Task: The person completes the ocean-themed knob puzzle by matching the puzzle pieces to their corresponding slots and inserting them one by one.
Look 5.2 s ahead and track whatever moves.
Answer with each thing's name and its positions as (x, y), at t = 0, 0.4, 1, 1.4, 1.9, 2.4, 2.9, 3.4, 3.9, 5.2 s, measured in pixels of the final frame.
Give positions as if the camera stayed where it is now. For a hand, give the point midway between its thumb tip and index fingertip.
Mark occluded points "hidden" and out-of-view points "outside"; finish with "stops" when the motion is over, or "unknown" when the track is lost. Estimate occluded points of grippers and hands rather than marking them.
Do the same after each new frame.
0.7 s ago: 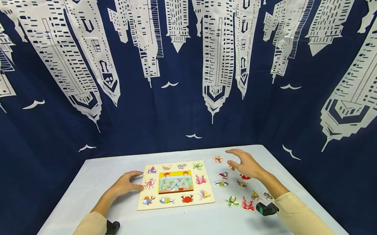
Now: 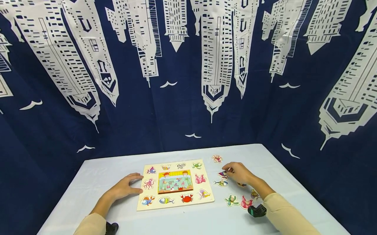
purple and red angelfish puzzle piece: (223, 174) (222, 175) (219, 171) (207, 168) (192, 164) (176, 163) (162, 164) (153, 168) (151, 170) (149, 170)
right hand: (228, 172) (227, 174) (222, 169) (212, 166) (196, 165) (181, 164) (166, 165) (156, 167) (155, 169) (154, 170)

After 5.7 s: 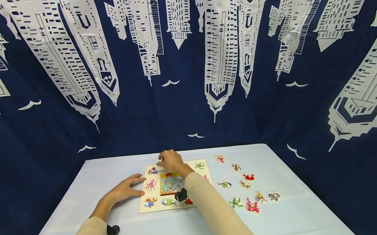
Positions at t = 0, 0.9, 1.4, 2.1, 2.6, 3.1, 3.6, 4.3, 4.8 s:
blue and yellow striped fish puzzle piece: (224, 185) (224, 185) (224, 185) (224, 185) (224, 185) (224, 185) (221, 179) (211, 178) (201, 180)
right hand: (162, 162) (185, 157) (203, 162) (226, 176) (229, 183) (228, 184) (223, 179) (215, 178) (205, 180)

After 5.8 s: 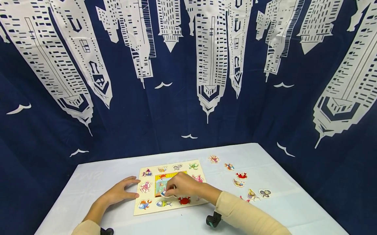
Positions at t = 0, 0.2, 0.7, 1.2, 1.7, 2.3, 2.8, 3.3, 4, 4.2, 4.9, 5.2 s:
blue and yellow striped fish puzzle piece: (166, 194) (162, 198) (161, 202) stops
green turtle puzzle piece: (229, 200) (229, 200) (229, 200) (229, 200) (229, 200) (229, 200) (229, 200) (229, 200) (228, 201) (226, 195) (213, 175) (207, 170)
right hand: (170, 195) (166, 199) (165, 204) (166, 205) (170, 199) (191, 190) (220, 190) (234, 200) (231, 200) (229, 195) (218, 175) (211, 171)

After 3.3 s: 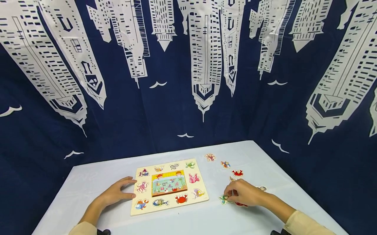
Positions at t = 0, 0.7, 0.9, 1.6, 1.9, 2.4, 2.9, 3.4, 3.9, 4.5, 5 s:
green turtle puzzle piece: (224, 199) (223, 198) (222, 193) (209, 173) (203, 169) (192, 166) stops
right hand: (230, 198) (227, 198) (225, 193) (214, 173) (207, 169) (196, 165) (194, 164) (192, 165) (193, 166) (193, 165) (202, 163)

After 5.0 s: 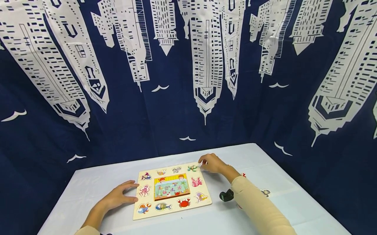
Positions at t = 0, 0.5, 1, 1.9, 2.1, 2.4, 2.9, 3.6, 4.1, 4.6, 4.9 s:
yellowish sea creature puzzle piece: hidden (237, 183) (237, 183) (238, 183) (237, 183) (233, 180) (221, 174) (200, 172) (191, 169) (182, 167) (177, 168)
right hand: (204, 166) (213, 165) (226, 171) (239, 185) (240, 185) (236, 182) (225, 175) (205, 173) (196, 171) (187, 168) (181, 169)

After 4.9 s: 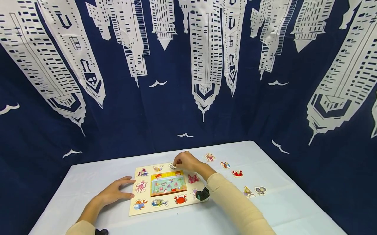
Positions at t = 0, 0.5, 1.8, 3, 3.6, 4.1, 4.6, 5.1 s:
yellowish sea creature puzzle piece: (174, 165) (166, 165) (157, 169) stops
right hand: (179, 166) (169, 166) (159, 169) (174, 161) (196, 170) (213, 173) (222, 179) (232, 187)

